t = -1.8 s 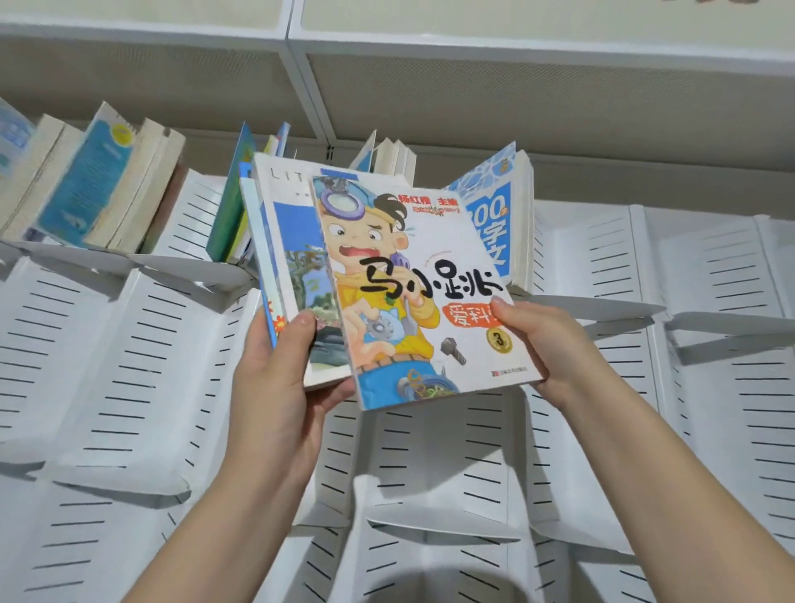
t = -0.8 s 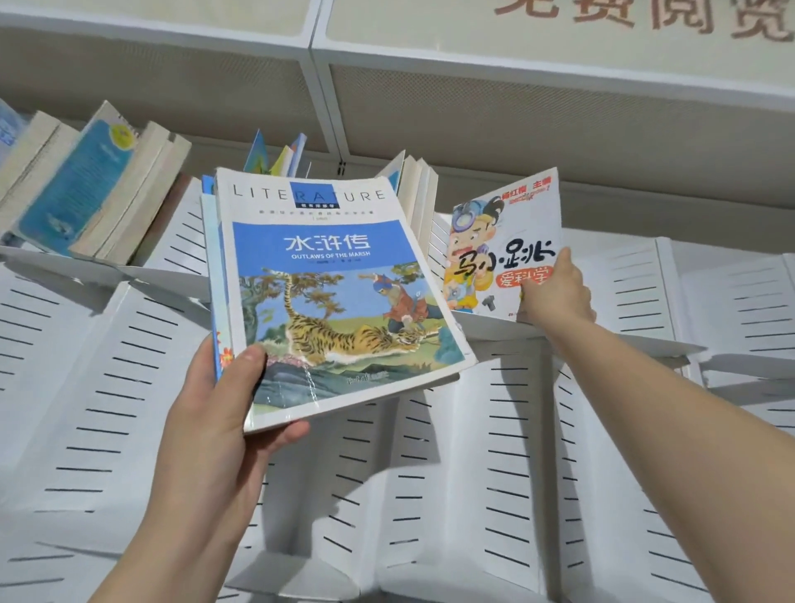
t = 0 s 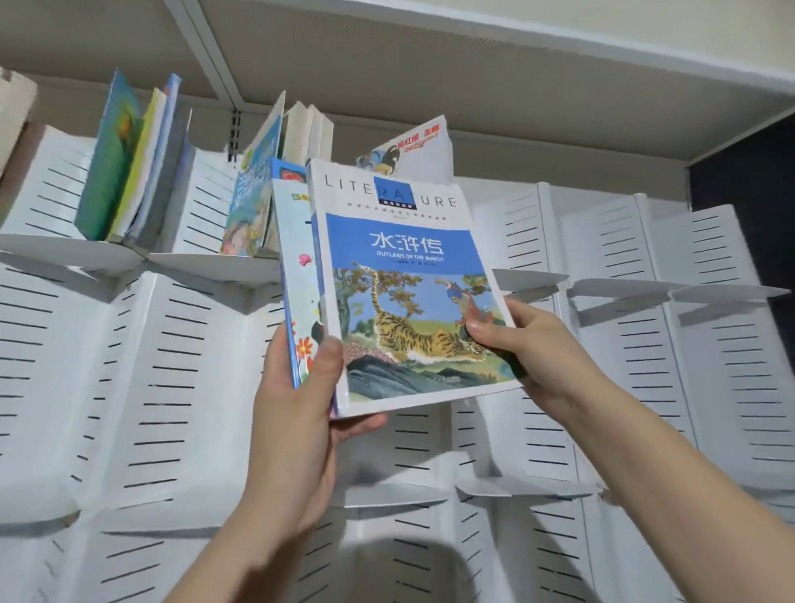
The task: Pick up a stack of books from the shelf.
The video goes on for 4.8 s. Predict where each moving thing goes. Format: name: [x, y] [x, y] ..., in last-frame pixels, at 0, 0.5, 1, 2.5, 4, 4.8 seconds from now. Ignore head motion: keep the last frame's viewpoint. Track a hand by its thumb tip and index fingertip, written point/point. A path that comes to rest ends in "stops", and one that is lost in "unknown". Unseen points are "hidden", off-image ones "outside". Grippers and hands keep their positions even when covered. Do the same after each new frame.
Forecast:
blue and white book with tiger cover: [410, 286] [606, 194] [562, 206] hidden [598, 219] hidden
light blue book with black cat cover: [298, 274] [492, 257] [520, 247] [593, 195] [567, 219] hidden
green book with giraffe and elephant cover: [288, 173] [525, 230] [553, 215] [478, 254] [502, 257] [543, 205]
left hand: [337, 335]/[330, 299] [436, 315]/[423, 274] [454, 298]/[447, 257] [433, 316]/[435, 278] [453, 298]/[461, 273] [491, 282]/[463, 240]
right hand: [463, 331]/[460, 309] [614, 227]/[620, 231] [578, 224]/[589, 219] [613, 208]/[613, 218] [528, 283]/[514, 279] [570, 223]/[578, 214]

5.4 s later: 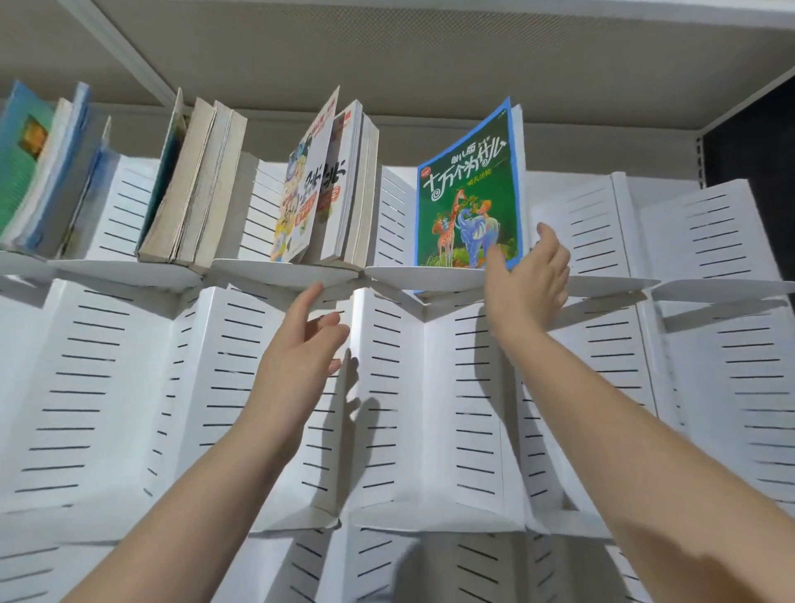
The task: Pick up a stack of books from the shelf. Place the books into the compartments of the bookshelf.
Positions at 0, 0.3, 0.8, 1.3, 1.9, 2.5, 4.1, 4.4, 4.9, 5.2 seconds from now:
left hand: [343, 320]/[328, 272] [232, 421]/[240, 365] unknown
right hand: [498, 245]/[541, 225] [376, 405]/[366, 369] outside unknown

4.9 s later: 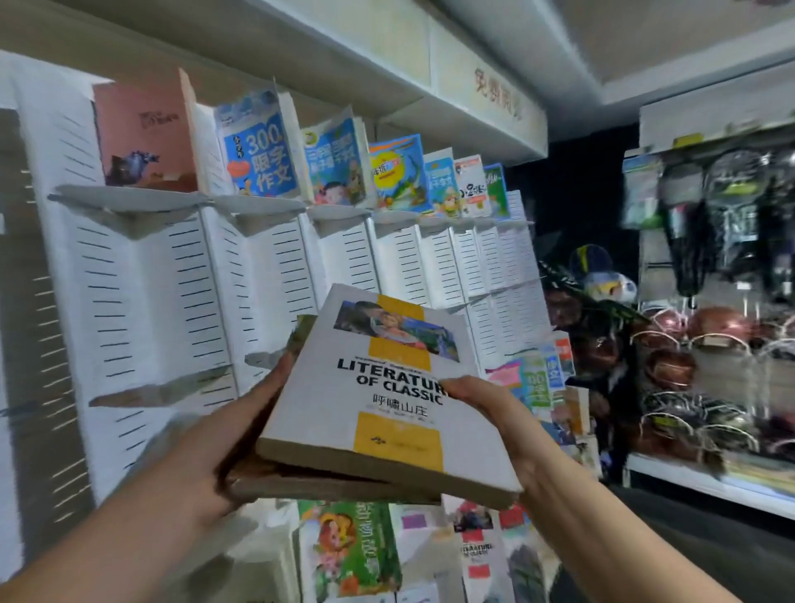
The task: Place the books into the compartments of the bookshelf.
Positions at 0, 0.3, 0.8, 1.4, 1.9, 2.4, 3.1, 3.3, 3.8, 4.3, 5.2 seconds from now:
white and yellow Literature of Classic book: [390, 356] [494, 317] [580, 285] [624, 266] [612, 246] [560, 213] [507, 198] [501, 199] [507, 201] [516, 195] [516, 195]
orange Angry Birds book: [327, 356] [474, 295] [559, 260] [606, 257] [615, 246] [567, 241] [545, 246] [544, 248] [547, 251] [557, 250] [566, 221]
purple book with three girls on cover: hidden hidden hidden hidden hidden [553, 244] [536, 247] [526, 230] [525, 234] [542, 244] [527, 239]

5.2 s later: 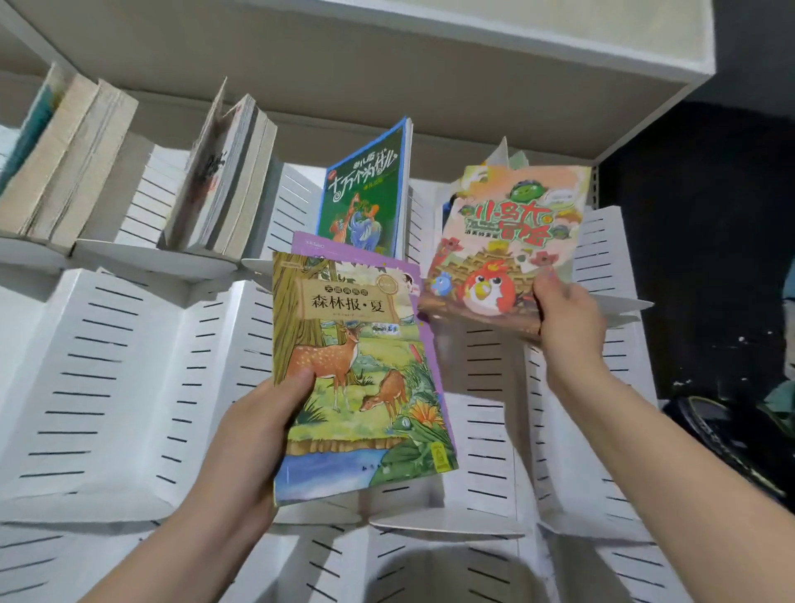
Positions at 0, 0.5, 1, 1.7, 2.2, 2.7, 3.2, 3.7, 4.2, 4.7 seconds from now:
orange Angry Birds book: [507, 246] [482, 221] [449, 223] [449, 223] [449, 223] hidden hidden hidden hidden hidden
green forest book with deer cover: [358, 373] [374, 397] [389, 395] [457, 365] [493, 196] [459, 216] [471, 227] [465, 223] stops
purple book with three girls on cover: [429, 342] [441, 347] [443, 347] [374, 364] [367, 377] [375, 385] [445, 385] [677, 322] [733, 184] [642, 232]
left hand: [309, 364]/[321, 368] [330, 533]/[336, 508] [350, 370]/[364, 368] [370, 387]/[395, 379] [338, 401]/[362, 397] [361, 403]/[378, 405] [393, 410]/[412, 407] [532, 347]/[555, 334] [562, 275]/[549, 250] [577, 302]/[578, 279]
right hand: [539, 267]/[526, 285] [517, 243]/[536, 237] [501, 258]/[525, 240] [480, 364]/[486, 346] [510, 198]/[525, 189] [467, 265]/[498, 209] [492, 258]/[521, 234] [610, 357]/[626, 303] [727, 232]/[748, 202] [646, 262]/[657, 245]

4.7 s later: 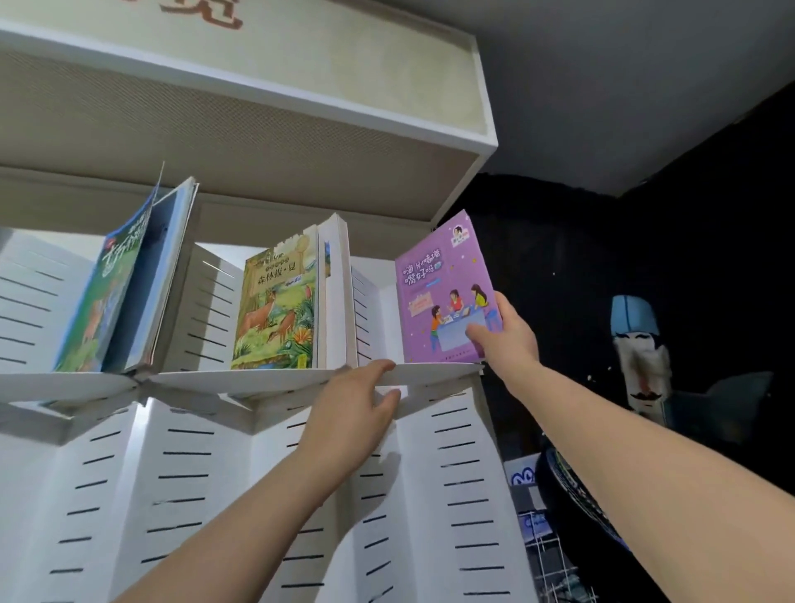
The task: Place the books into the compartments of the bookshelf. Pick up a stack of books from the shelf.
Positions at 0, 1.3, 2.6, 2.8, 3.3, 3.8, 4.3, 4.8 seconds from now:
purple book with three girls on cover: [445, 292] [315, 295] stops

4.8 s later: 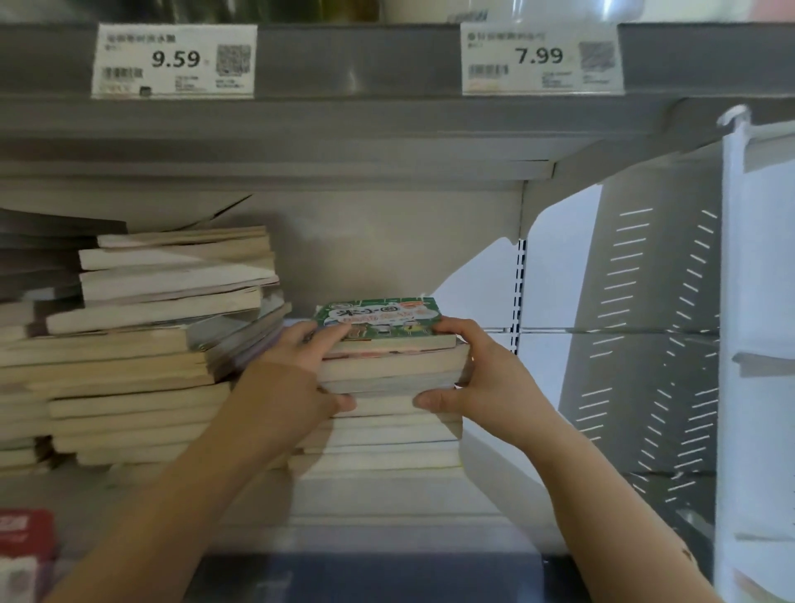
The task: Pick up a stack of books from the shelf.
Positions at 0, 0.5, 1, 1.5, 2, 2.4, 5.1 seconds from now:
green Mi Xiaoquan cartoon book: [380, 321] [383, 317] [413, 321] [424, 330] [625, 404] hidden outside
stack of books with pink Red Chamber cover: [391, 375] [391, 363] [421, 387] [436, 397] [628, 560] hidden hidden
left hand: [360, 394]/[355, 312] [362, 404]/[335, 293] [368, 336]/[366, 316] [346, 341]/[343, 348] [527, 463]/[568, 469] unknown
right hand: [414, 401]/[428, 326] [413, 403]/[441, 318] [518, 304]/[458, 331] [471, 328]/[458, 354] [763, 470]/[690, 437] unknown

